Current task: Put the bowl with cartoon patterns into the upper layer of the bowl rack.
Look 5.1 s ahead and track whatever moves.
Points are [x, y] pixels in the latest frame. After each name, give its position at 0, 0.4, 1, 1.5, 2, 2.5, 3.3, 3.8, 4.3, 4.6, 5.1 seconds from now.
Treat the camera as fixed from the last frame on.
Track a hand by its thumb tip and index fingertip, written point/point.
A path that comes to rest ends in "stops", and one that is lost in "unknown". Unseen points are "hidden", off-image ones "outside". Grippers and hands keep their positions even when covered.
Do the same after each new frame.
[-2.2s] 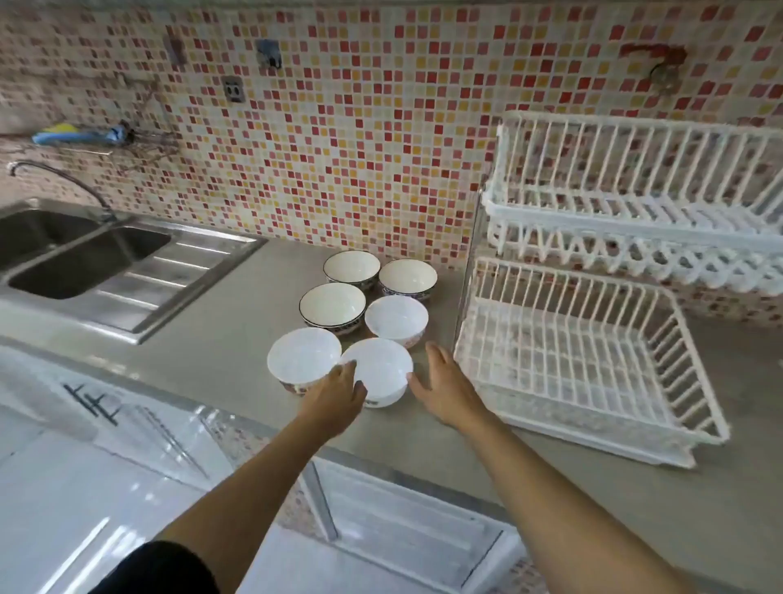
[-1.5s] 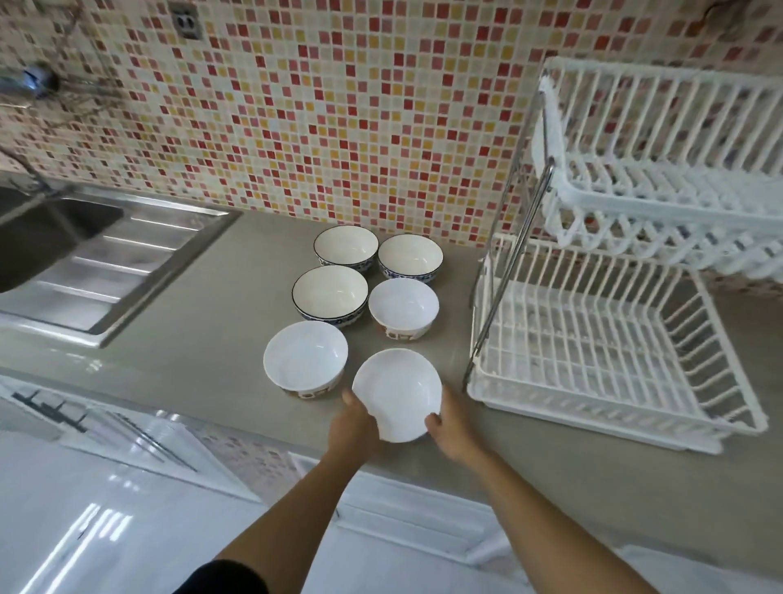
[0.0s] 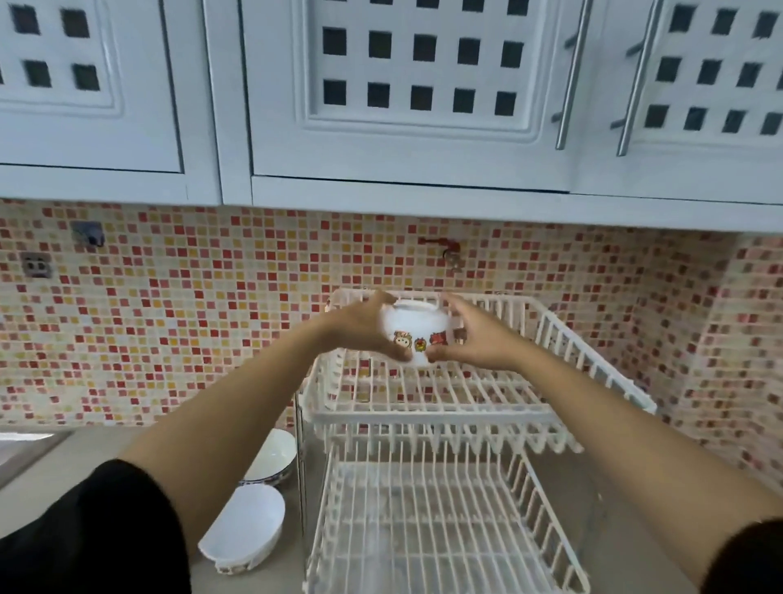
white bowl with cartoon animal faces: [416, 332] [408, 364] [397, 360] [397, 360] [397, 360] [397, 360] [397, 360] [397, 360] hidden hidden hidden
white bowl with cartoon bear pattern: outside outside outside outside outside [119, 499] [394, 269] [402, 320] [402, 351] stops
left hand: [412, 361]/[400, 303] [400, 399]/[390, 335] [350, 290]/[341, 260] [86, 427]/[71, 410] outside [16, 483]/[33, 471] [361, 289]/[352, 248] [400, 348]/[387, 287] [393, 372]/[386, 315] [381, 348]/[377, 291] [202, 357]/[200, 329]
right hand: [420, 354]/[436, 291] [414, 389]/[416, 337] [377, 322]/[385, 273] [123, 435]/[160, 394] outside [116, 492]/[144, 479] [411, 283]/[420, 245] [429, 340]/[428, 287] [428, 366]/[421, 313] [413, 350]/[415, 296] [239, 352]/[257, 308]

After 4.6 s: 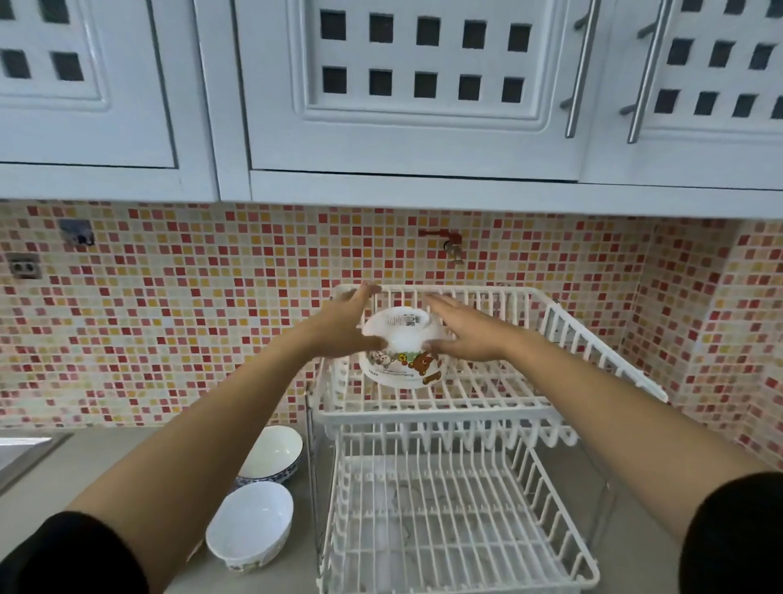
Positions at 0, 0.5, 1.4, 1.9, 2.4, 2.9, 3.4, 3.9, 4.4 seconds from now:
white bowl with cartoon bear pattern: [403, 347] [382, 347] stops
white bowl with cartoon bear pattern: [250, 524] [250, 524] [251, 524] [250, 540] [176, 573] [123, 452] [409, 327] [413, 352] [401, 352]
left hand: [388, 346]/[381, 287] [205, 361]/[200, 332] [219, 544]/[208, 552] [201, 582]/[199, 583] outside/[132, 559] outside/[21, 423] [397, 394]/[368, 278] [411, 403]/[377, 305] [359, 325]/[335, 279]
right hand: [420, 346]/[420, 291] [243, 355]/[260, 308] [269, 521]/[296, 500] [279, 543]/[270, 525] [185, 590]/[219, 553] [126, 524]/[218, 385] [432, 397]/[446, 269] [428, 403]/[423, 311] [413, 358]/[420, 273]

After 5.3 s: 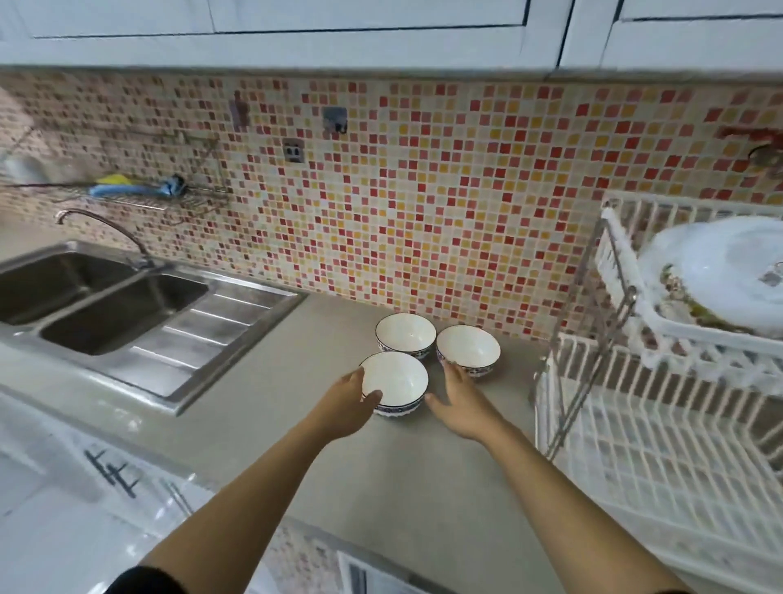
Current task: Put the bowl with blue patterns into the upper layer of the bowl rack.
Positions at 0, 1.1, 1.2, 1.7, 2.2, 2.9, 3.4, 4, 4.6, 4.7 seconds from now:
bowl with dark blue flower band: [394, 382] [394, 385] [397, 383] [442, 341] outside outside outside outside stops
left hand: [377, 389]/[359, 368] [354, 372]/[354, 373] [357, 368]/[353, 368] [394, 335]/[399, 297] outside outside outside outside outside outside
right hand: [421, 389]/[444, 355] [428, 388]/[428, 378] [434, 386]/[434, 368] [497, 366]/[501, 299] outside outside outside outside outside outside

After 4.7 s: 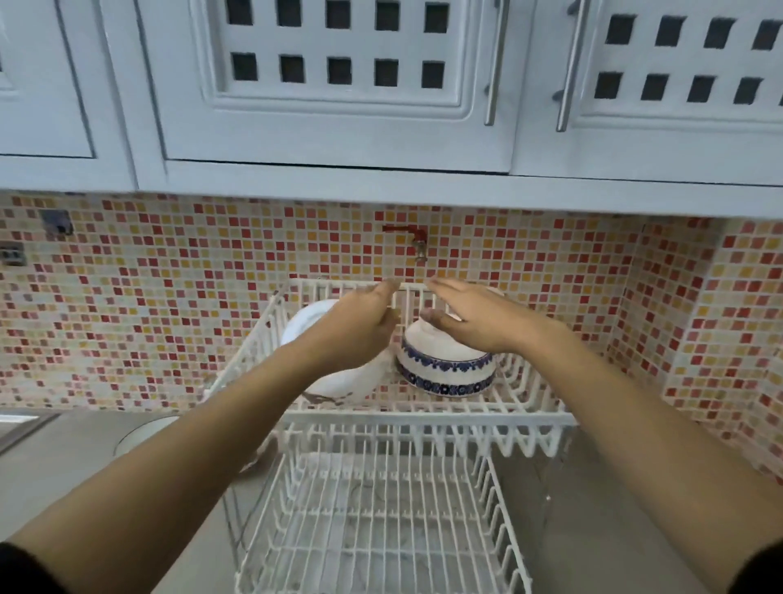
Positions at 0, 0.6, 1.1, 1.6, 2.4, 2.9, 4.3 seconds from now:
bowl with blue floral pattern: [228, 448] [228, 448] [228, 448] [227, 447] [204, 486] [60, 397] [471, 306]
left hand: [396, 303]/[399, 272] [57, 361]/[70, 328] [80, 474]/[80, 462] [169, 467]/[162, 476] [136, 498]/[147, 476] outside [466, 340]/[449, 267]
right hand: [417, 314]/[423, 276] [102, 360]/[141, 315] [155, 443]/[197, 416] [226, 446]/[252, 440] [206, 507]/[229, 484] [78, 396]/[101, 374] [492, 359]/[497, 258]

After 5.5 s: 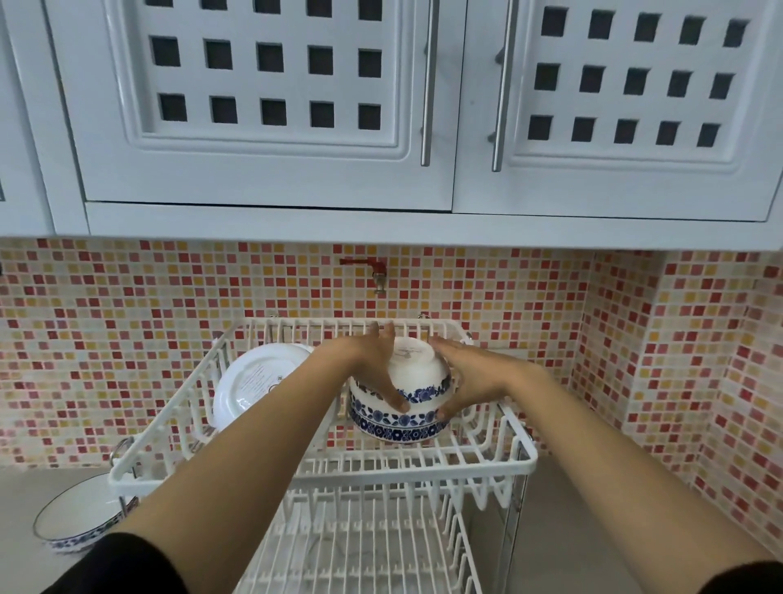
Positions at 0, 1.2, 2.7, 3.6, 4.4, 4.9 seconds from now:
bowl with blue floral pattern: [81, 513] [81, 513] [51, 533] outside [347, 324] [416, 380]
left hand: [410, 399]/[391, 317] outside outside outside [295, 359]/[298, 305] [404, 442]/[376, 322]
right hand: [438, 414]/[426, 334] outside/[23, 461] [93, 524]/[108, 511] outside [384, 393]/[413, 277] [435, 460]/[451, 315]

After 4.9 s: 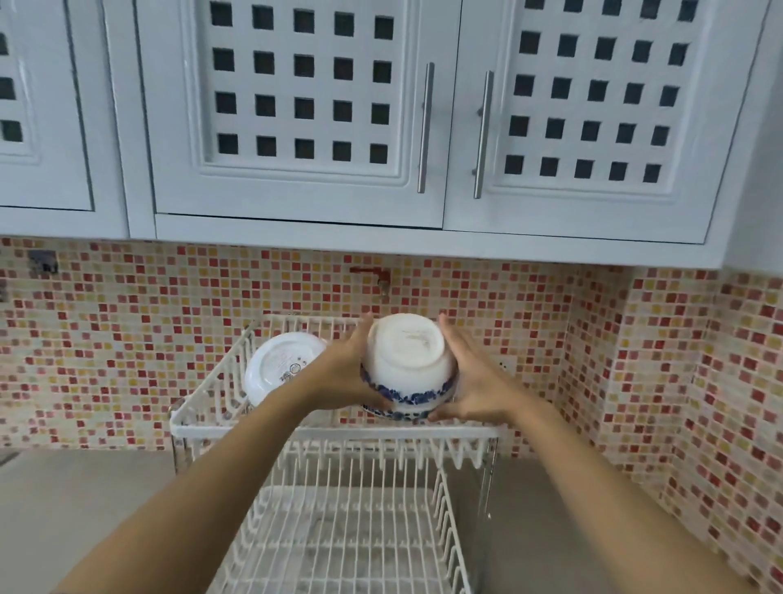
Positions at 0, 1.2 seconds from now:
left hand: [397, 408]/[378, 315] [385, 416]/[374, 331]
right hand: [421, 423]/[439, 311] [419, 418]/[426, 330]

